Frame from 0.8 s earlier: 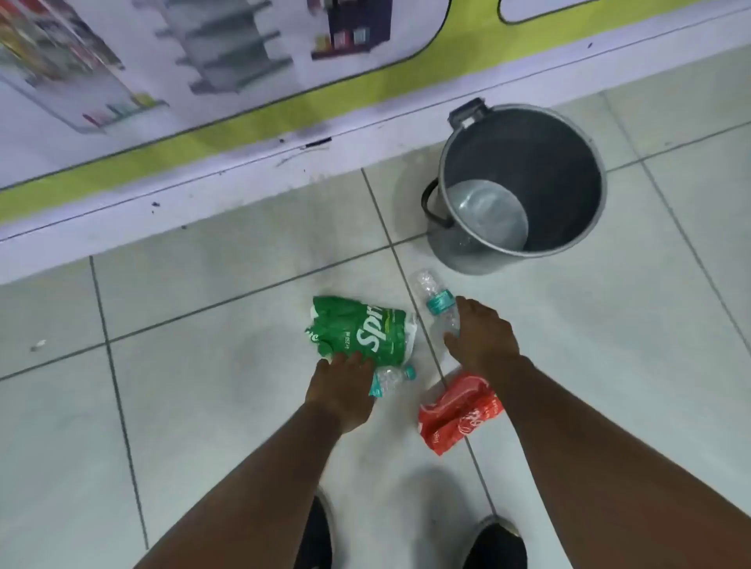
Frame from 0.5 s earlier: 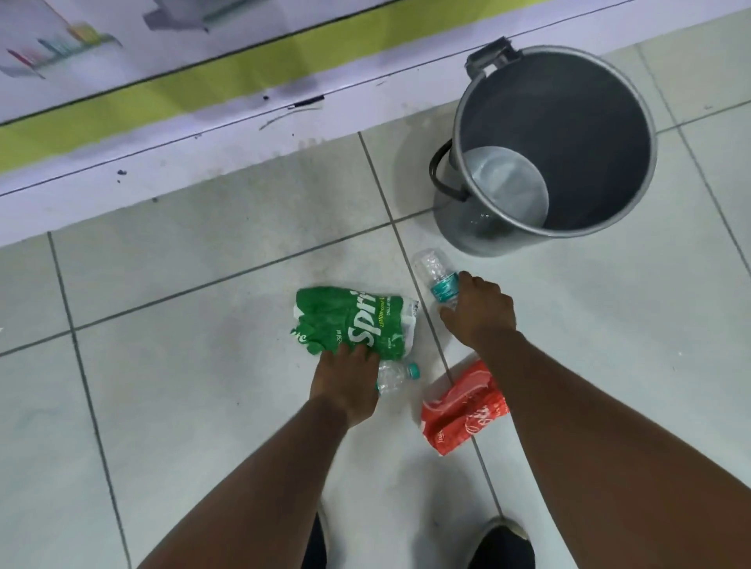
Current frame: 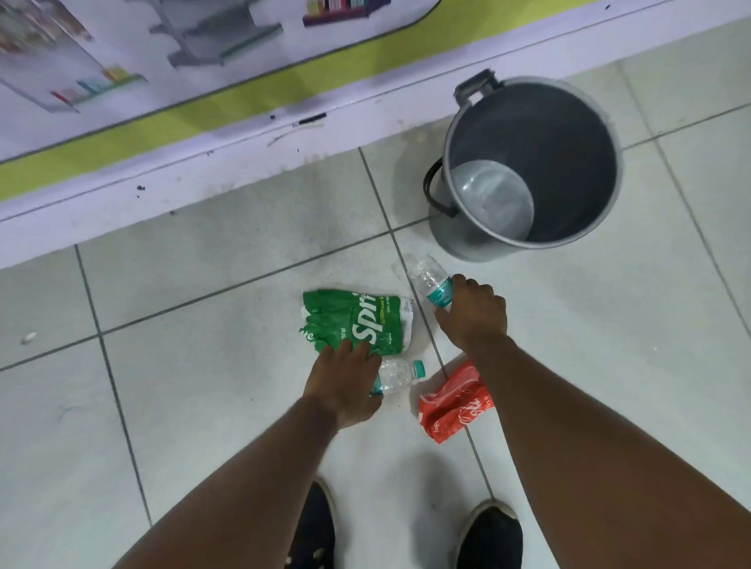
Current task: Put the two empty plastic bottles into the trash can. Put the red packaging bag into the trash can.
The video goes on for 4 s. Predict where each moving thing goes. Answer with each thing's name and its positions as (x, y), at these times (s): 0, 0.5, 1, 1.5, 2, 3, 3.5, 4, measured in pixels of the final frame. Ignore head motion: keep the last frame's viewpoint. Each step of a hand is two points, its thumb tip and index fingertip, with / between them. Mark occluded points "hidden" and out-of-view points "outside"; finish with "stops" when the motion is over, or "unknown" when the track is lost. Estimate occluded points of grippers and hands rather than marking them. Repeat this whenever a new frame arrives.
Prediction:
clear plastic bottle with teal label: (440, 292) (528, 193) (490, 147) stops
clear plastic bottle with teal label: (381, 377) (362, 268) (386, 255) (508, 174) (498, 198) stops
red Coca-Cola packaging bag: (455, 402) (455, 402) (455, 402) (455, 402) (455, 402) (455, 402) (448, 410) (434, 372)
left hand: (381, 393)/(369, 366) (373, 294)/(345, 238) (416, 277)/(385, 218) (573, 177)/(571, 101) (512, 205)/(515, 101) (435, 268)/(437, 201) (398, 293)/(399, 243) (418, 285)/(415, 220)
right hand: (439, 306)/(455, 288) (558, 195)/(606, 144) (604, 277)/(661, 211) (724, 209)/outside (676, 228)/(727, 139) (525, 371)/(501, 311) (486, 406)/(470, 377) (493, 394)/(485, 367)

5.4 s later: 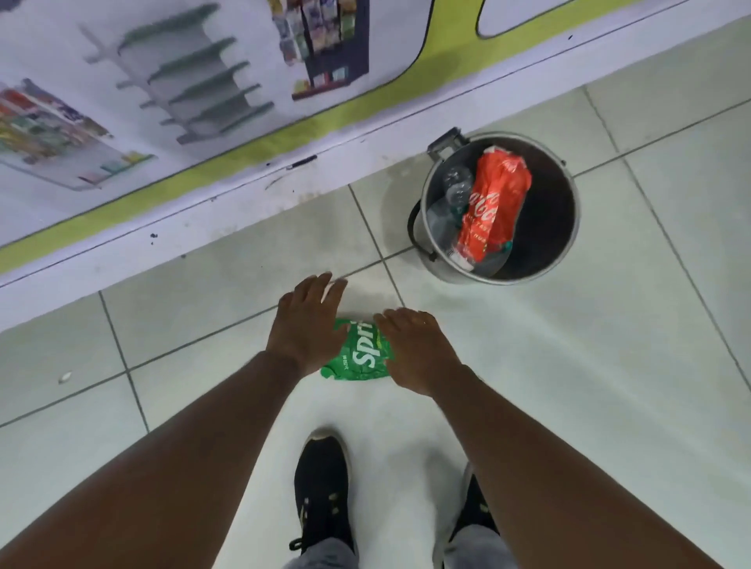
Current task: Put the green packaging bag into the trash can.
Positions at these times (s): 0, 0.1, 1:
green Sprite packaging bag: (358, 350) (355, 350) (496, 224)
left hand: (347, 324)/(340, 277) (338, 334)/(332, 289) (318, 257)/(308, 205)
right hand: (390, 359)/(377, 314) (382, 368)/(368, 324) (477, 246)/(506, 226)

